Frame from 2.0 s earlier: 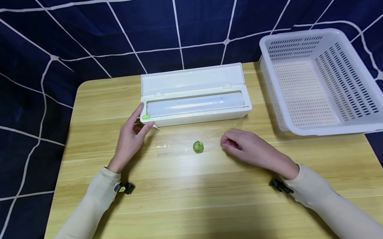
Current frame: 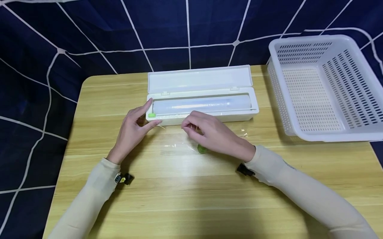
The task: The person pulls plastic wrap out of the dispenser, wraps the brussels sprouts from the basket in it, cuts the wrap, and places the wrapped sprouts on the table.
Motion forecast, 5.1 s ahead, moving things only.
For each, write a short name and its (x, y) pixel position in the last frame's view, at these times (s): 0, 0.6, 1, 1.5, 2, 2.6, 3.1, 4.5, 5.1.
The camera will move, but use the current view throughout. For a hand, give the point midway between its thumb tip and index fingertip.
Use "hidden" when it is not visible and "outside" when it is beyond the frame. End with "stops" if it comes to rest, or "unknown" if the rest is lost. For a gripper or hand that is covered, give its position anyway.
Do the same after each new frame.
right hand: (191, 130) (174, 121) (168, 118) (162, 117) (158, 117) (157, 117) (159, 118) stops

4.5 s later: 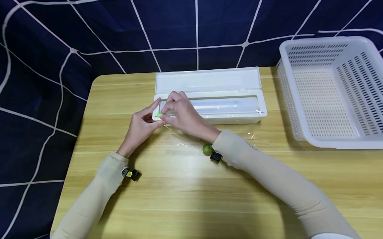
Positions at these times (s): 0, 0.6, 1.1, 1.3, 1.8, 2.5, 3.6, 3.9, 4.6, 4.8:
green slide cutter: (160, 115) (161, 115) (161, 115) (161, 115) (165, 114) (171, 114) (177, 114) stops
right hand: (166, 117) (167, 116) (168, 116) (168, 116) (172, 117) (179, 116) (186, 116) stops

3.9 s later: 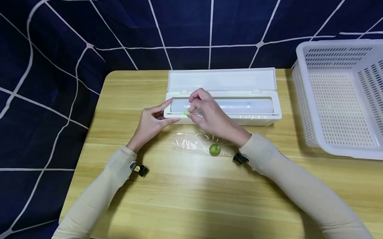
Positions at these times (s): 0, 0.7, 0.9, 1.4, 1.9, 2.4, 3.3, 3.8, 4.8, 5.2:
green slide cutter: (187, 112) (187, 113) (187, 112) (189, 113) (191, 113) (197, 112) (210, 113) (217, 112) (221, 113) (223, 113)
right hand: (195, 115) (195, 114) (195, 114) (197, 115) (199, 115) (205, 115) (219, 115) (225, 114) (230, 115) (233, 115)

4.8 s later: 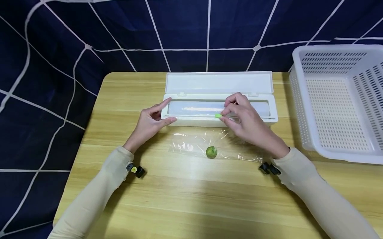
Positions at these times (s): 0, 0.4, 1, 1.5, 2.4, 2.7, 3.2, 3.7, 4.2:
green slide cutter: (218, 116) (220, 116) (228, 115) (235, 116) (241, 116) (245, 116) stops
right hand: (228, 118) (230, 118) (237, 118) (244, 119) (252, 119) (256, 119) stops

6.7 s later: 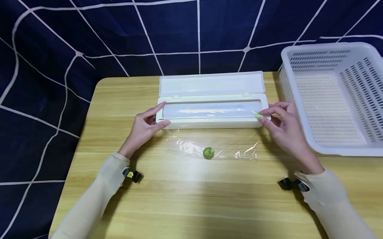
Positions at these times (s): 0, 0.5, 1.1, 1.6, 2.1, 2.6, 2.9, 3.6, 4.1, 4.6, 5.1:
clear plastic wrap sheet: (212, 144) (212, 144) (212, 144) (212, 144) (212, 144) (212, 144) (212, 144) (212, 144) (212, 144) (212, 144) (205, 140)
left hand: (171, 112) (172, 112) (169, 106) (169, 106) (169, 106) (165, 108) (160, 111) (166, 132) (179, 142) (190, 147) (199, 148)
right hand: (267, 118) (269, 118) (269, 116) (270, 116) (270, 115) (270, 115) (267, 115) (259, 126) (237, 142) (221, 147) (214, 149)

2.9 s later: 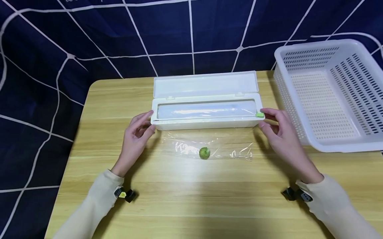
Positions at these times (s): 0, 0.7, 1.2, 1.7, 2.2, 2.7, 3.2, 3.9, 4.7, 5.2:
left hand: (158, 119) (165, 140) (180, 150) (191, 154) (201, 155) (206, 155) (209, 156) stops
right hand: (267, 116) (260, 128) (239, 146) (223, 152) (216, 155) (212, 157) stops

